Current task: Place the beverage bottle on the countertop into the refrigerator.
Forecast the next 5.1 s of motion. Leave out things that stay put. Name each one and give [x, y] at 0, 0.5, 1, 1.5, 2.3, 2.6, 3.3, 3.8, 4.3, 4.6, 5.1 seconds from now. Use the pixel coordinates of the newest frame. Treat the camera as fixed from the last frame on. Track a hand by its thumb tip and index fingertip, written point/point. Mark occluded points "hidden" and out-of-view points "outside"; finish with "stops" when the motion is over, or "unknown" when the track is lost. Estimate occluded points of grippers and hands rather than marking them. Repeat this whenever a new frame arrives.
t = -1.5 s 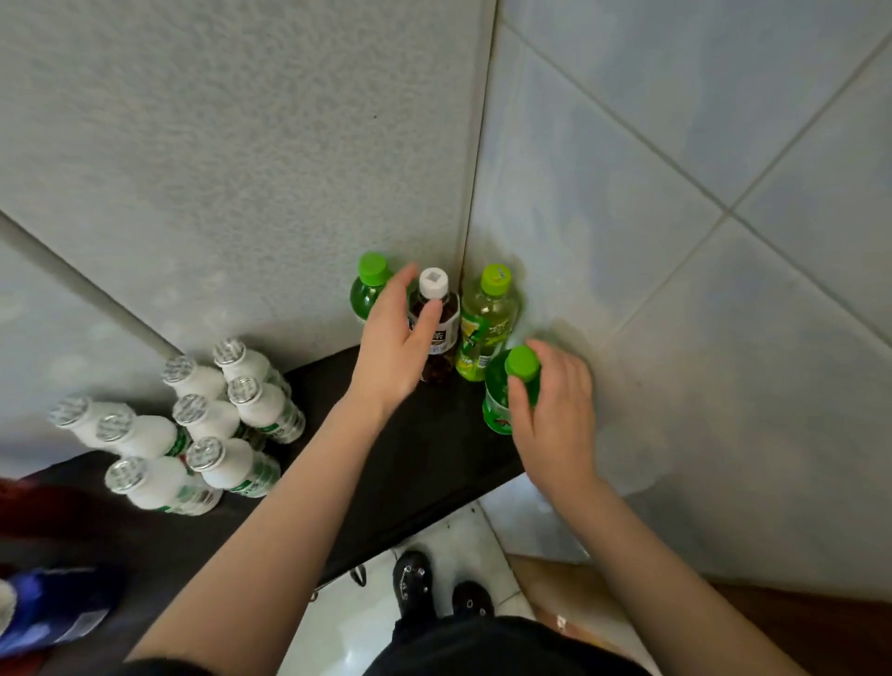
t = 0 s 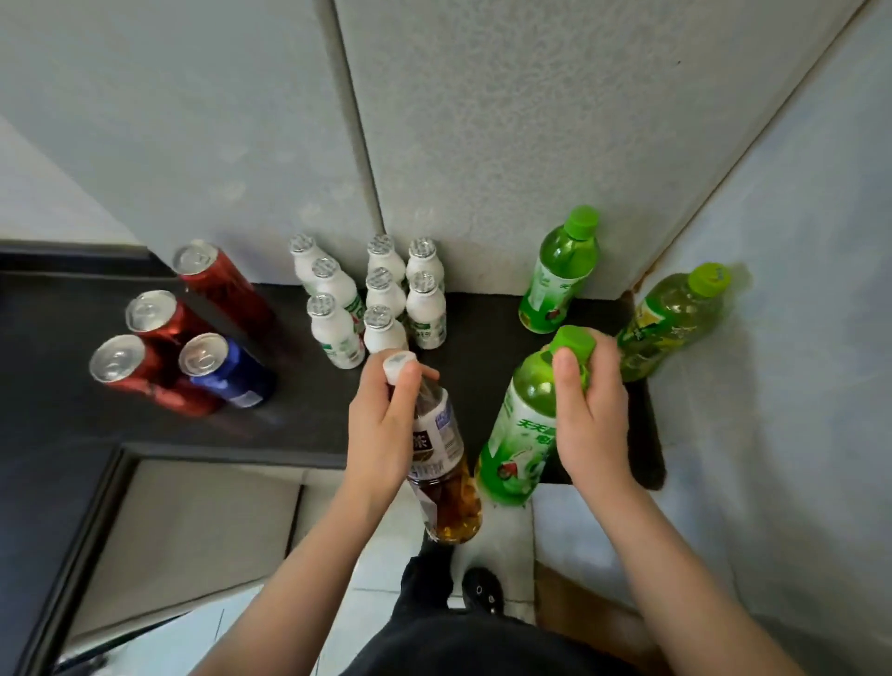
white-capped oolong tea bottle: [436, 453] outside outside hidden hidden hidden hidden hidden hidden hidden hidden
green drink bottle with green-white label: [527, 422] [361, 618] outside hidden hidden hidden hidden hidden hidden hidden hidden
left hand: [410, 359]/[427, 368] outside outside unknown
right hand: [561, 349]/[552, 344] [302, 552]/[312, 562] outside unknown

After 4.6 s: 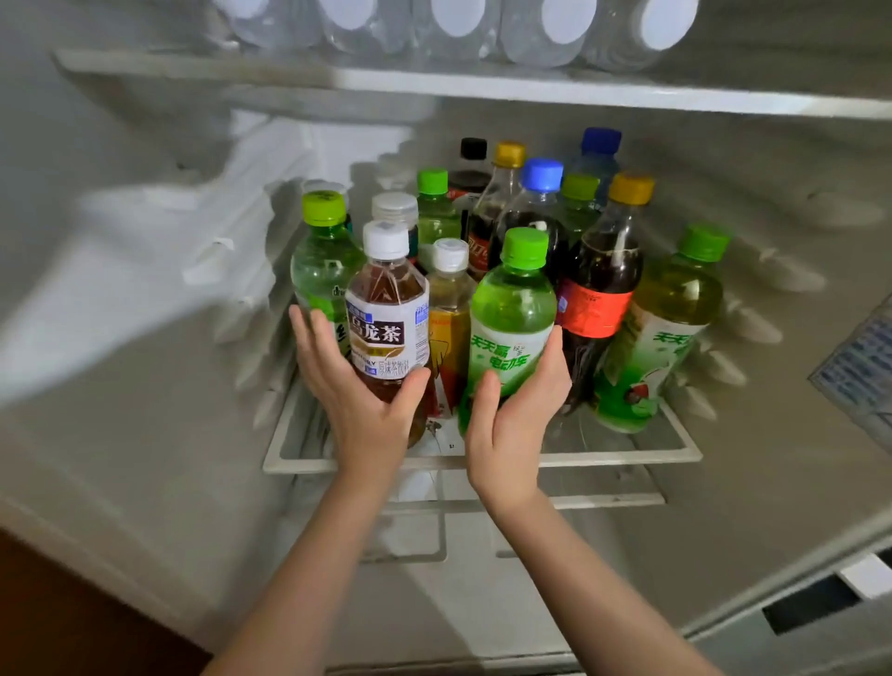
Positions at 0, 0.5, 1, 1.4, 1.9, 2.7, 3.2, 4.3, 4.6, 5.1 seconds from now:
white-capped oolong tea bottle: [387, 334] [405, 430] stops
left hand: [417, 360]/[315, 308] [409, 389]/[341, 342] outside/[564, 659] outside outside unknown
right hand: [496, 367]/[552, 322] [495, 391]/[547, 345] outside outside unknown

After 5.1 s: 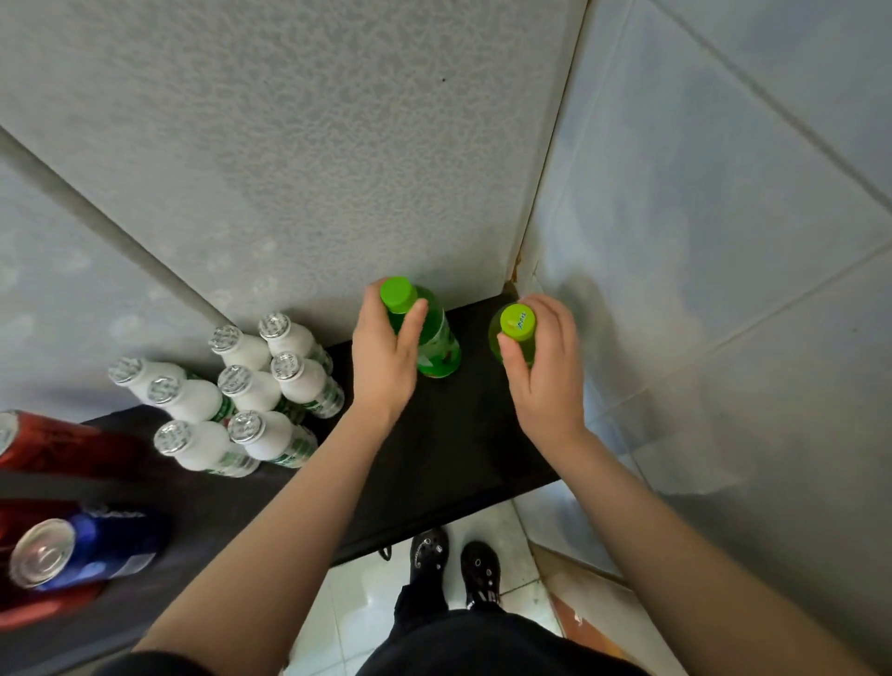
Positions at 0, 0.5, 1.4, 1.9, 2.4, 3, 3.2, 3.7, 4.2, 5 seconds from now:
green drink bottle with green-white label: [425, 332] [332, 505] outside hidden hidden hidden hidden hidden hidden hidden
yellow-green tea bottle with lime cap: [510, 334] [466, 432] outside hidden hidden hidden hidden hidden hidden hidden
left hand: [420, 300]/[407, 293] [249, 449]/[270, 435] outside unknown
right hand: [505, 325]/[518, 304] [465, 345]/[449, 353] outside unknown

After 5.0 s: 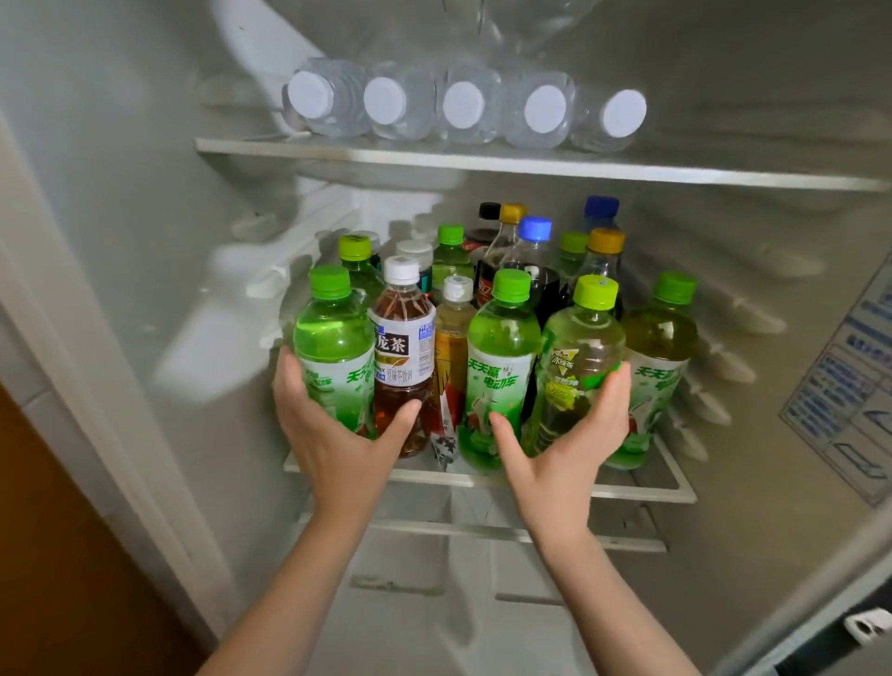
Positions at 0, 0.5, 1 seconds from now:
green drink bottle with green-white label: [336, 365] [336, 341] [305, 338]
yellow-green tea bottle with lime cap: [573, 374] [554, 358] [552, 353]
left hand: [411, 399]/[299, 348] [400, 374]/[313, 339] [414, 271]/[397, 245]
right hand: [500, 406]/[613, 368] [474, 392]/[585, 350] [500, 375]/[591, 333]

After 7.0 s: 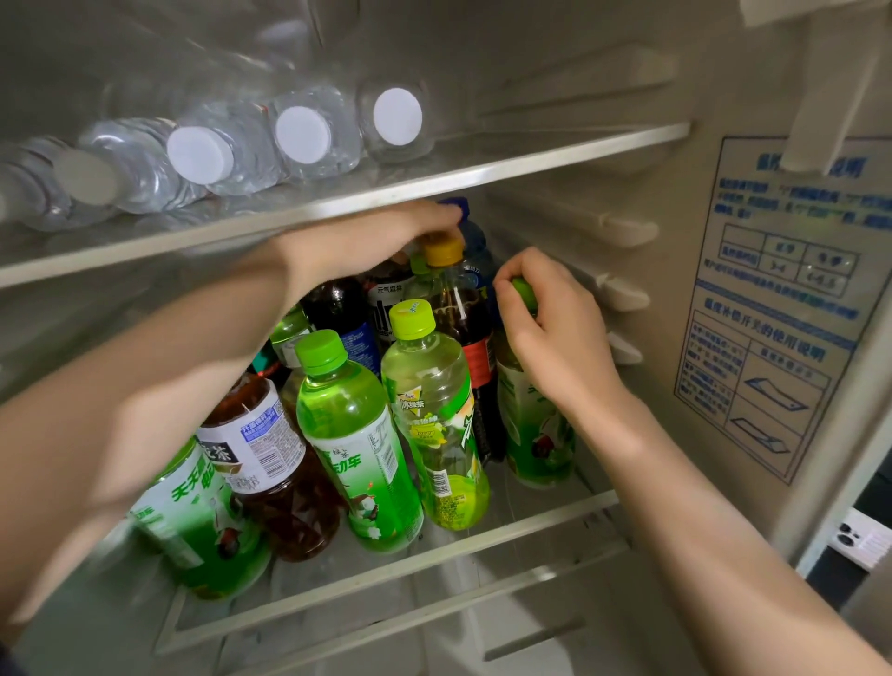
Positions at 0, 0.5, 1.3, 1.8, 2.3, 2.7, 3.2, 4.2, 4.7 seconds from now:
green-capped yellowish tea bottle with green-white label: [531, 397] [537, 398] [531, 399] [542, 405] [565, 403] [571, 407] [573, 408] [555, 404] [561, 397]
dark tea bottle with black cap: [390, 300] [390, 300] [390, 300] [394, 286] [396, 279] [401, 278] [511, 314] [508, 305] [508, 305]
blue drink bottle with blue cap: [472, 258] [472, 258] [472, 258] [472, 258] [472, 258] [472, 258] [469, 248] [463, 232] [472, 215]
clear tea bottle with light green cap: [422, 282] [419, 280] [364, 328] stops
left hand: [457, 218]/[464, 247] [428, 279]/[438, 268] [464, 245]/[460, 241] [461, 259]/[463, 250] [402, 254]/[409, 248] [401, 265]/[406, 259] [484, 259]/[493, 247] [469, 210]/[463, 220] [471, 212]/[465, 194]
right hand: [504, 283]/[497, 288] [510, 285]/[500, 288] [498, 287]/[492, 292] [517, 287]/[508, 295] [553, 278]/[555, 276] [558, 283]/[563, 278] [564, 289]/[568, 283] [536, 286]/[541, 281] [551, 280]/[552, 277]

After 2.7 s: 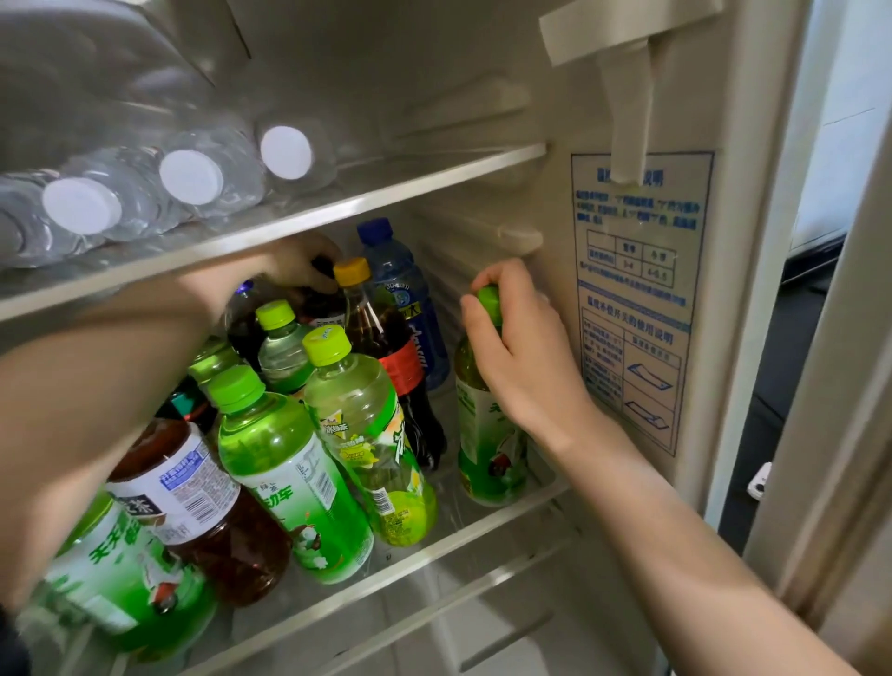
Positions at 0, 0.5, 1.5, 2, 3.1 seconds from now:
dark tea bottle with black cap: [323, 304] [428, 328] [423, 321] stops
blue drink bottle with blue cap: [401, 295] [393, 280] [377, 254] [389, 236] hidden
left hand: [329, 290]/[335, 284] [407, 276]/[416, 264] [390, 230]/[385, 240] [393, 232]/[388, 215] [407, 268]/[415, 254]
right hand: [462, 295]/[466, 290] [467, 301]/[472, 295] [442, 300]/[448, 295] [457, 293]/[460, 290] [458, 293]/[465, 290]

